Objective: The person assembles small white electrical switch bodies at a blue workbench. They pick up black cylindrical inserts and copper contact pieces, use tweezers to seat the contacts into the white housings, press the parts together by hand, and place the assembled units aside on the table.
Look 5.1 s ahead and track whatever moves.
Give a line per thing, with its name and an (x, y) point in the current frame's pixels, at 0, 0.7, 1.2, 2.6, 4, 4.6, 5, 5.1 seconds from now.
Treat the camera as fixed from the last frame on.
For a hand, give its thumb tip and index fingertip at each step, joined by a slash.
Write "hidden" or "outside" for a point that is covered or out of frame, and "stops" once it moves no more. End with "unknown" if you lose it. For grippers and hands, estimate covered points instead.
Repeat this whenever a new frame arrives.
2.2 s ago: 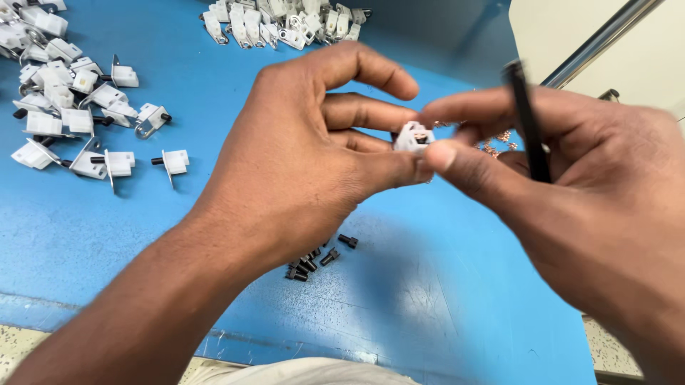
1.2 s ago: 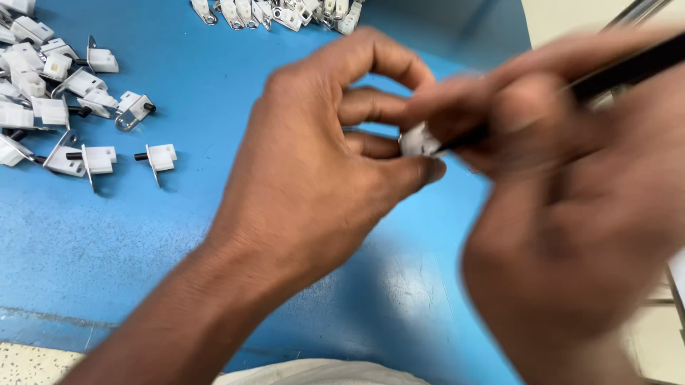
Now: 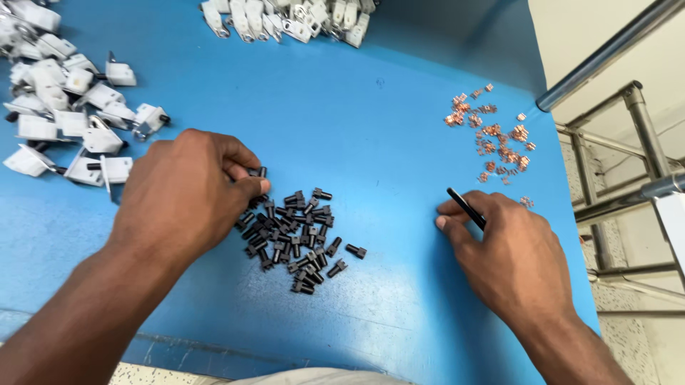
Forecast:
black tweezers: (468, 210) (433, 197) (440, 205) (461, 215) (465, 230) (461, 233) (459, 245) (457, 247)
white switch housing: hidden hidden hidden hidden (320, 213) (355, 228) (367, 229) (384, 219)
black cylindrical insert: (260, 173) (353, 166) (370, 180) hidden hidden (429, 218) (426, 226) (426, 228)
copper contact piece: (439, 216) (366, 164) (378, 177) (426, 212) hidden hidden hidden hidden
left hand: (252, 190)/(241, 183) (348, 184)/(342, 139) (359, 188)/(366, 129) unknown
right hand: (438, 219)/(447, 213) (393, 157)/(392, 193) (404, 171)/(389, 193) (428, 219)/(434, 211) (438, 222)/(446, 210) (440, 223)/(445, 211) (434, 229)/(439, 215) (433, 231)/(438, 217)

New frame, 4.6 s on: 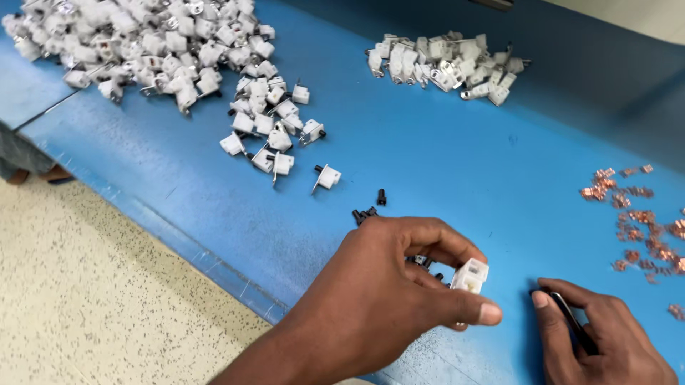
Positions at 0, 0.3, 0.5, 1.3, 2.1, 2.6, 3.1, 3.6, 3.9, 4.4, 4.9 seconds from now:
black tweezers: (573, 324) (567, 337) (561, 337) outside (673, 371) outside outside outside (671, 280) outside (676, 258)
white switch housing: (469, 278) (483, 278) (506, 271) (529, 253) (558, 240) (595, 283) (588, 287) (558, 270) (552, 266) (553, 264) (550, 274)
black cylindrical insert: (534, 293) (528, 301) (526, 303) (620, 235) (561, 237) (595, 268) hidden hidden hidden (557, 254) (552, 263)
copper contact piece: hidden hidden hidden hidden (563, 236) (597, 269) (578, 261) (562, 254) (555, 250) (574, 241) (567, 250)
left hand: (492, 318)/(473, 288) (503, 313)/(479, 291) (515, 306)/(498, 282) (548, 288)/(536, 248) (569, 284)/(550, 248) (611, 329)/(589, 294) (607, 332)/(584, 300) (577, 318)/(560, 278) (565, 309)/(546, 271) (563, 312)/(540, 268) (565, 320)/(547, 279)
right hand: (547, 303)/(556, 293) (538, 308)/(547, 295) (535, 309)/(544, 296) (659, 257)/(650, 242) (643, 272)/(626, 285) outside outside (611, 251)/(623, 252) (591, 262)/(593, 268) (615, 249)/(597, 249) (604, 262)/(595, 266)

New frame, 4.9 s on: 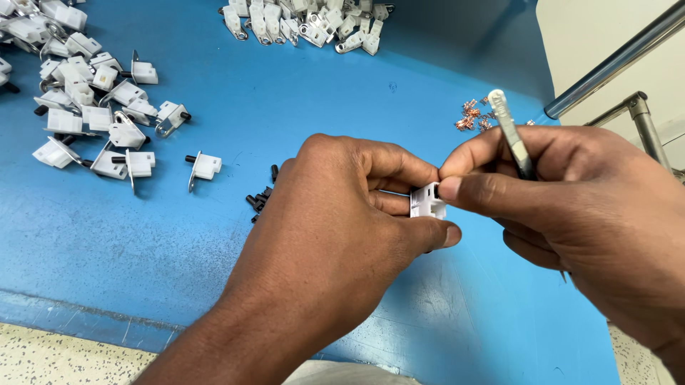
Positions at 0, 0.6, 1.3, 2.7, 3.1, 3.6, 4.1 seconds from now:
black tweezers: (522, 160) (542, 125) (477, 172) (495, 128) (517, 221) (561, 200) (520, 238)
white switch housing: (428, 202) (427, 197) (408, 207) hidden hidden (182, 135) (182, 135)
black cylindrical insert: (274, 172) (274, 172) (274, 172) (274, 172) (280, 173) (305, 160) outside
copper contact piece: (445, 176) (438, 189) hidden hidden hidden hidden hidden
copper contact piece: (535, 208) (535, 208) hidden hidden hidden (511, 215) (465, 278)
left hand: (452, 239)/(434, 207) (450, 237)/(434, 209) (436, 241)/(416, 219) (232, 167)/(239, 145) (268, 179)/(277, 171) (296, 179)/(297, 173) outside
right hand: (475, 179)/(470, 184) (641, 46)/(542, 85) (525, 130)/(478, 143) (474, 142)/(485, 150) (492, 221)/(494, 233) (543, 218)/(546, 210) (492, 257)/(493, 249)

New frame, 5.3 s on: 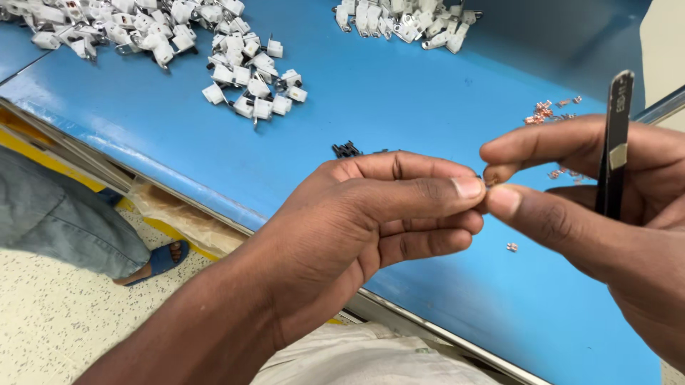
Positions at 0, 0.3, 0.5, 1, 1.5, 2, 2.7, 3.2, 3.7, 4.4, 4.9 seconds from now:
black tweezers: (614, 155) (531, 190) (528, 224) (515, 266) (522, 246) (631, 127) (562, 196) (654, 140) (615, 194) (562, 289) (566, 268)
white switch housing: hidden hidden hidden hidden hidden (457, 102) (431, 158) (503, 195) (492, 234) (296, 109) (296, 109)
black cylindrical insert: (482, 183) (411, 200) (443, 223) (466, 253) (480, 226) (528, 129) (438, 153) (515, 192) hidden hidden hidden
copper contact piece: (489, 183) (420, 205) hidden hidden hidden hidden (442, 157) (511, 192) hidden hidden hidden
copper contact piece: (512, 247) (512, 247) (512, 247) (512, 247) (512, 247) (512, 247) (512, 247) (512, 247) (512, 247) (512, 247) (520, 223)
left hand: (458, 186)/(466, 193) (385, 191)/(385, 203) (372, 203)/(362, 205) (388, 129)/(392, 121) (435, 55)/(426, 41) (462, 115)/(448, 102) (452, 169)/(436, 169) (506, 219)/(478, 216) (476, 254)/(459, 243) (395, 191)/(402, 173) (461, 221)/(457, 217)
right hand: (501, 202)/(500, 169) (446, 227)/(458, 202) (462, 242)/(479, 229) (474, 261)/(488, 257) (486, 244)/(493, 234) (544, 142)/(557, 133) (508, 183)/(510, 185) outside/(649, 117) (651, 199)/(634, 192) (512, 287)/(528, 287) (519, 267)/(526, 273)

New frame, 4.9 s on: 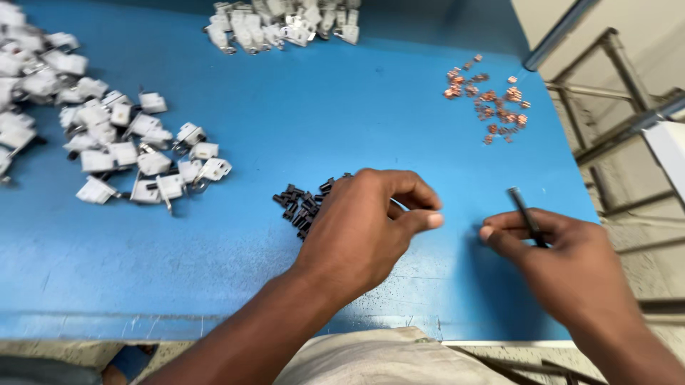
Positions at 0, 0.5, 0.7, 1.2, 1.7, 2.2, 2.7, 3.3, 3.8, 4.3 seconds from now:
black tweezers: (528, 219) (527, 201) (525, 198) (506, 199) (499, 203) (491, 197) (487, 214) (536, 98) (526, 180) (516, 49)
white switch housing: hidden hidden hidden hidden hidden hidden (205, 31) (418, 152) (431, 169) (408, 154)
black cylindrical insert: hidden (479, 189) (493, 180) (467, 172) (420, 219) (459, 195) (451, 205) (430, 132) (431, 157) (413, 142)
copper contact piece: (490, 211) (499, 183) (508, 172) (476, 171) (465, 187) (458, 196) (454, 202) (448, 188) (438, 162) (412, 144)
left hand: (436, 224)/(429, 219) (491, 204)/(476, 179) (496, 193)/(486, 158) (471, 189)/(465, 151) (415, 235)/(411, 183) (267, 90)/(257, 62) (220, 42)/(195, 30) (441, 179)/(413, 153) (462, 194)/(429, 167) (431, 185)/(413, 157)
right hand: (491, 234)/(496, 234) (517, 176)/(499, 184) (522, 158)/(494, 163) (493, 163)/(474, 166) (441, 226)/(441, 215) (458, 200)/(466, 190) (460, 216)/(463, 209) (472, 136)/(458, 117) (485, 158)/(473, 152) outside/(515, 37)

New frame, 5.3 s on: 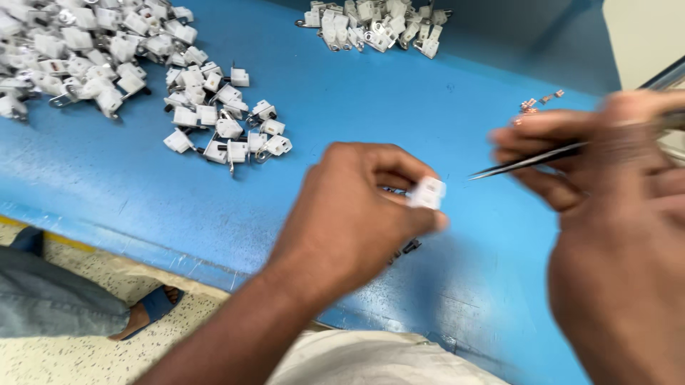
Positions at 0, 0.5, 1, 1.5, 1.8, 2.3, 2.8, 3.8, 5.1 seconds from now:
black tweezers: (557, 154) (577, 169) (557, 130) (503, 120) (496, 195) (504, 215) (586, 194) (592, 221) (557, 252)
white switch housing: (427, 194) (283, 168) (287, 172) (293, 168) (290, 167) stops
black cylindrical insert: hidden hidden hidden hidden hidden hidden (475, 212) (511, 261) (508, 248)
copper contact piece: hidden (537, 167) (490, 119) (481, 143) (484, 152) (489, 169) (497, 195) (521, 264) hidden
left hand: (431, 219)/(421, 191) (285, 186)/(288, 158) (288, 189)/(294, 153) (291, 183)/(293, 158) (318, 196)/(334, 168) (354, 187)/(370, 158) (473, 219)/(470, 205) (531, 288)/(486, 247) (371, 58)/(353, 37)
right hand: (592, 129)/(577, 143) (555, 181)/(557, 170) (525, 148)/(532, 145) (483, 145)/(493, 146) (471, 212)/(487, 211) (476, 227)/(487, 226) (512, 212)/(513, 195) (528, 266)/(522, 244) (516, 251)/(531, 239)

